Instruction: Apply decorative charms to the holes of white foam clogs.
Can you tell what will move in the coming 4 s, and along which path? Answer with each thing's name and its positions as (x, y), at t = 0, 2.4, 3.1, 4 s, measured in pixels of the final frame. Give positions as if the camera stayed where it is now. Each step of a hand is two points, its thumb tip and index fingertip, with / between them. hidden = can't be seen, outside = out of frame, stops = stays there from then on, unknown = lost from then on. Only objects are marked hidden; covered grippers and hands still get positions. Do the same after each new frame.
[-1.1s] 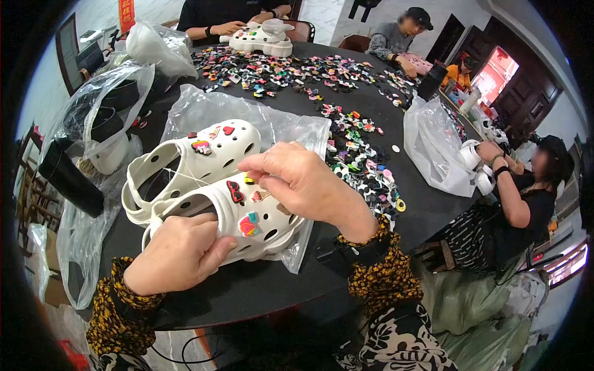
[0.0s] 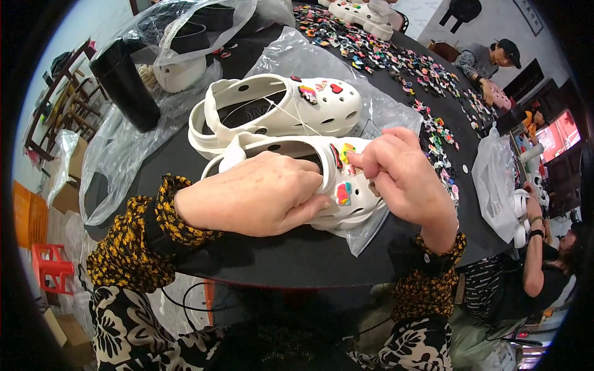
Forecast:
left hand: (322, 206)/(292, 198) (308, 197)/(278, 192) (308, 192)/(280, 183) unknown

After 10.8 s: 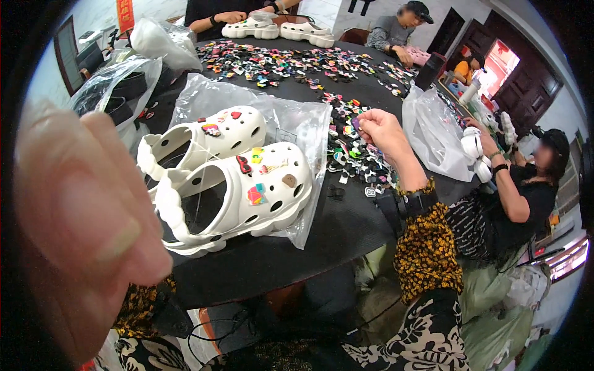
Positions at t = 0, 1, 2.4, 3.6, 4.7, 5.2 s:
white foam clog with red heart charm: (209, 139) (216, 141) (230, 115) stops
purple charm: (356, 123) (273, 128) (273, 116) (274, 110) (267, 115) (262, 119)
left hand: (68, 134)/(89, 132) (204, 131)/(200, 145) (235, 119)/(239, 130) (230, 115)/(234, 127) (234, 120)/(238, 125) (235, 116)/(241, 128)
right hand: (359, 122)/(355, 122) (279, 122)/(271, 119) (285, 119)/(279, 112) (283, 121)/(281, 109) (278, 123)/(279, 113) (273, 128)/(273, 118)

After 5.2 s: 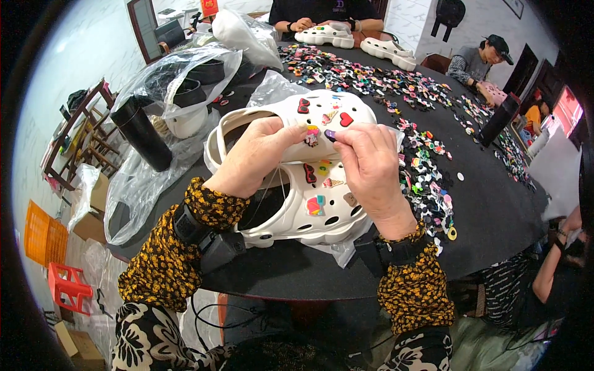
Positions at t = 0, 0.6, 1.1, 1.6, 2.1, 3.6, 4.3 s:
purple charm: (330, 135) (354, 122) (359, 119) (358, 120) (358, 119) (328, 138) (329, 138)
left hand: (305, 127)/(308, 138) (302, 130)/(305, 134) (302, 130)/(307, 134) (301, 134)/(309, 134) (306, 133)/(316, 132) (306, 143)/(316, 137) (307, 138)/(315, 134)
right hand: (340, 146)/(341, 137) (360, 130)/(364, 127) (364, 127)/(369, 123) (362, 128)/(368, 125) (363, 128)/(368, 124) (338, 148)/(340, 140) (339, 148)/(341, 138)

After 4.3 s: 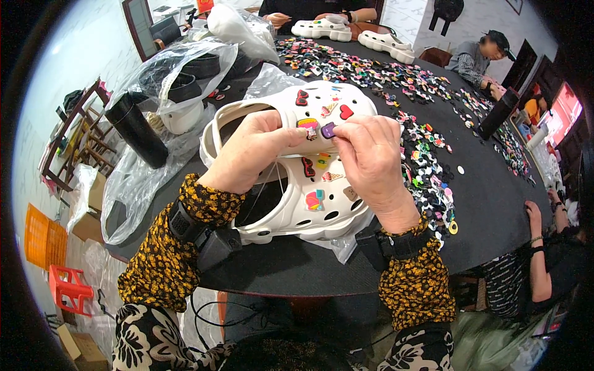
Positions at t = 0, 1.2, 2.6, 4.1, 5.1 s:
white foam clog with red heart charm: (296, 113) (295, 115) (292, 119) (283, 114) (294, 117)
purple charm: (328, 131) (327, 131) (329, 128) (315, 126) (327, 123)
left hand: (305, 131)/(313, 127) (308, 134)/(315, 128) (306, 133)/(312, 132) (299, 128)/(302, 135) (298, 125)/(305, 127)
right hand: (337, 141)/(340, 131) (339, 143)/(338, 133) (340, 134)/(340, 128) (329, 154)/(319, 131) (338, 132)/(337, 125)

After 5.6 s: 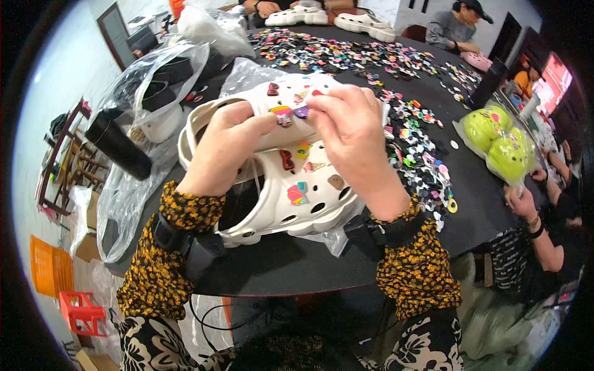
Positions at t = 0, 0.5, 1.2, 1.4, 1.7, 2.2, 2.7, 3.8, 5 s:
white foam clog with red heart charm: (269, 109) (274, 104) (276, 101) (273, 99) (277, 97) (276, 104) (276, 106) (274, 106) (272, 108)
left hand: (271, 117)/(279, 119) (269, 124)/(280, 114) (279, 131)/(285, 116) (281, 132)/(285, 120) (278, 121)/(288, 107) (268, 114)/(280, 109) (273, 118)/(284, 109) (269, 123)/(279, 114) (271, 123)/(281, 118)
right hand: (312, 117)/(312, 102) (296, 124)/(348, 73) (303, 124)/(353, 61) (305, 120)/(355, 58) (310, 115)/(353, 60) (325, 103)/(348, 72) (334, 96)/(347, 76) (341, 92)/(346, 75) (338, 96)/(342, 80)

